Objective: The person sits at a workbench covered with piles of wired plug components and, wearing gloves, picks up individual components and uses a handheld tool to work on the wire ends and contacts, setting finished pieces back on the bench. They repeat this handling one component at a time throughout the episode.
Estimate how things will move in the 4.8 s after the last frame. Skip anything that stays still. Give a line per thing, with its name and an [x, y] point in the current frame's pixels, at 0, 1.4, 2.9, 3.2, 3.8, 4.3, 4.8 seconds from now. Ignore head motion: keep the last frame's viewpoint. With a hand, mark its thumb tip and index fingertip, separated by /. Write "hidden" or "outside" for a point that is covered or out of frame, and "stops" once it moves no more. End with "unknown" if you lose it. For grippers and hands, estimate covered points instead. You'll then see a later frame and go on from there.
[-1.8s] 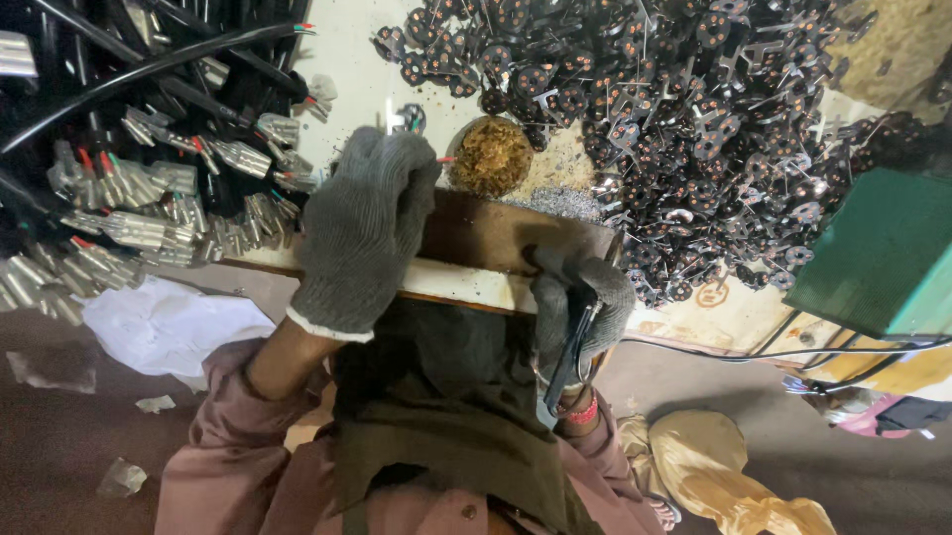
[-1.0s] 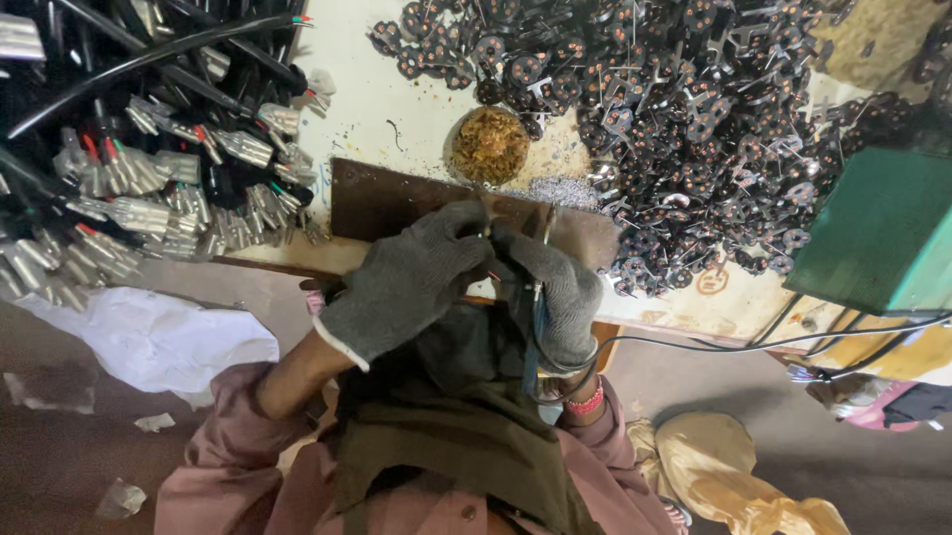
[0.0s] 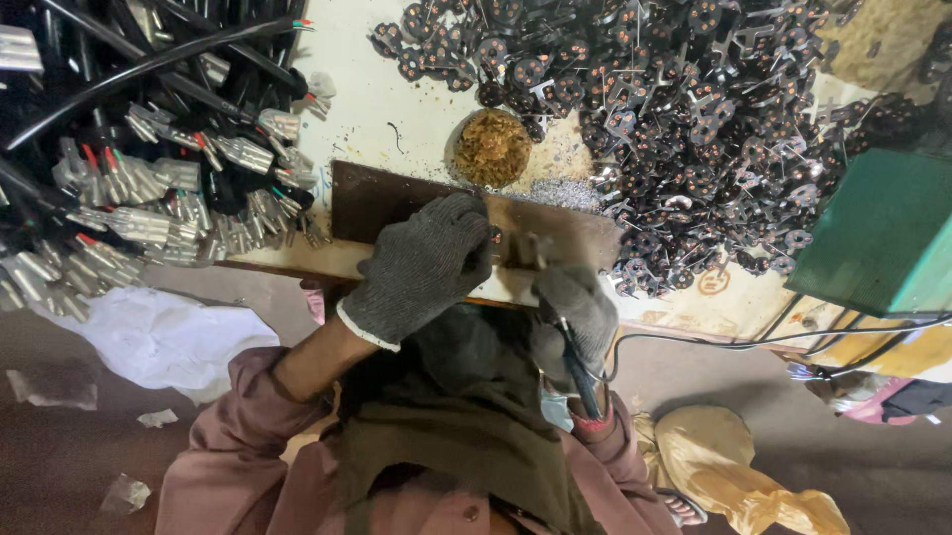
blue-handled soldering iron: [567, 333] [549, 323] [599, 321] [568, 312] [534, 315] [577, 310] [623, 293]
small black contact disc: [495, 238] [500, 243] [495, 238] [481, 233] [490, 244] [488, 233] [466, 225]
left hand: [485, 242]/[479, 229] [490, 248]/[481, 240] [480, 253]/[483, 240] [472, 239]/[461, 237] [476, 246]/[472, 233] [481, 243]/[465, 239] [458, 232]/[442, 233]
right hand: [522, 294]/[535, 277] [523, 306]/[534, 285] [579, 303]/[579, 282] [547, 296]/[550, 273] [505, 287]/[514, 267] [542, 275]/[540, 269] [597, 245]/[614, 233]

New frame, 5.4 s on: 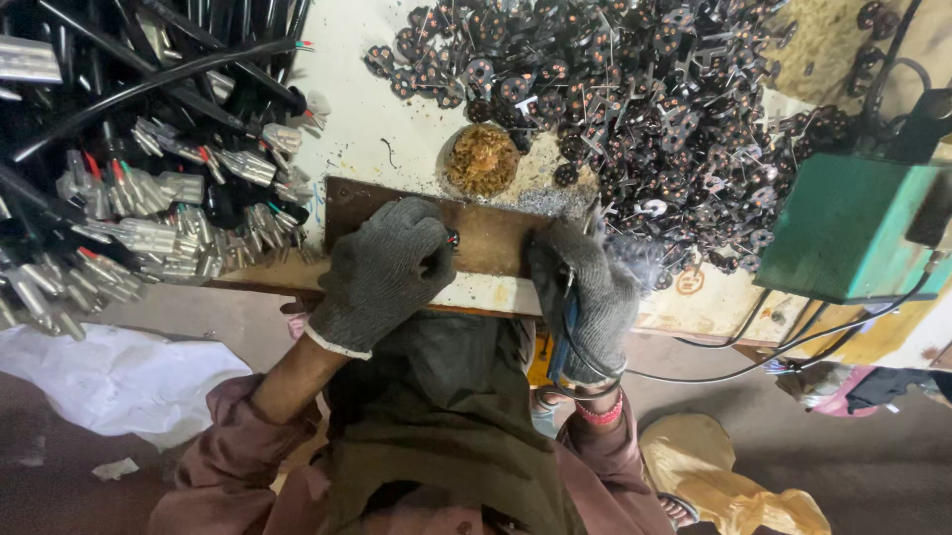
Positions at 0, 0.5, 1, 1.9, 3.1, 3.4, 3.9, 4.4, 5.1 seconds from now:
blue-handled soldering iron: [570, 297] [551, 307] [563, 302] [537, 313] [581, 336] [545, 311] [531, 301] [547, 294] [571, 283]
short black cable with colored wires: hidden hidden hidden [465, 286] hidden hidden [421, 293] hidden hidden
small black contact disc: [454, 238] [452, 238] [452, 237] [501, 253] [480, 259] [481, 265] [472, 273] hidden hidden
left hand: [444, 244]/[426, 252] [444, 251]/[430, 247] [445, 245]/[429, 247] [488, 317]/[485, 265] [464, 279]/[468, 263] [464, 290]/[465, 275] [409, 310]/[412, 274] [631, 270]/[684, 214] outside
right hand: [540, 251]/[560, 238] [527, 278]/[531, 261] [527, 261]/[545, 249] [497, 295]/[519, 269] [545, 292]/[544, 280] [515, 271]/[534, 261] [495, 270]/[523, 265] [546, 272]/[566, 256] [541, 255]/[561, 241]

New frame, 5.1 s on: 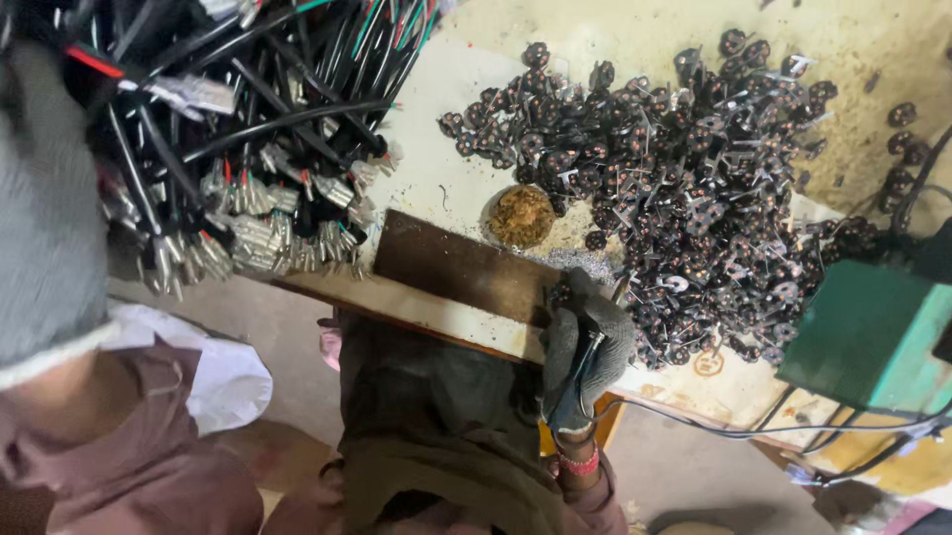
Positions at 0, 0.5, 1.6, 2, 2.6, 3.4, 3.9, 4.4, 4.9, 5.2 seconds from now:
blue-handled soldering iron: [592, 345] [601, 387] [566, 382] [566, 388] [567, 380] [600, 393] [571, 363] [562, 398] [536, 388] [531, 390]
small black contact disc with metal tab: [559, 294] [559, 294] [559, 294] [559, 294] [559, 294] [559, 294] [549, 286] [509, 285] stops
short black cable with colored wires: hidden [472, 376] [422, 337] [447, 321] [450, 357] [449, 296] [438, 295] [394, 320] stops
left hand: [136, 166]/[84, 103] [489, 386]/[500, 359] [459, 365]/[486, 328] [486, 336]/[482, 310] [478, 358]/[482, 347] [486, 290]/[481, 278] [470, 287]/[465, 277] [496, 307]/[490, 301] [501, 308]/[492, 303] [500, 318]/[507, 299]
right hand: [567, 313]/[588, 303] [570, 342]/[567, 337] [514, 338]/[555, 327] [513, 352]/[546, 341] [529, 358]/[561, 334] [560, 334]/[600, 333] [534, 310]/[567, 309] [544, 376]/[549, 350] [514, 376]/[531, 352] [514, 357]/[528, 356]

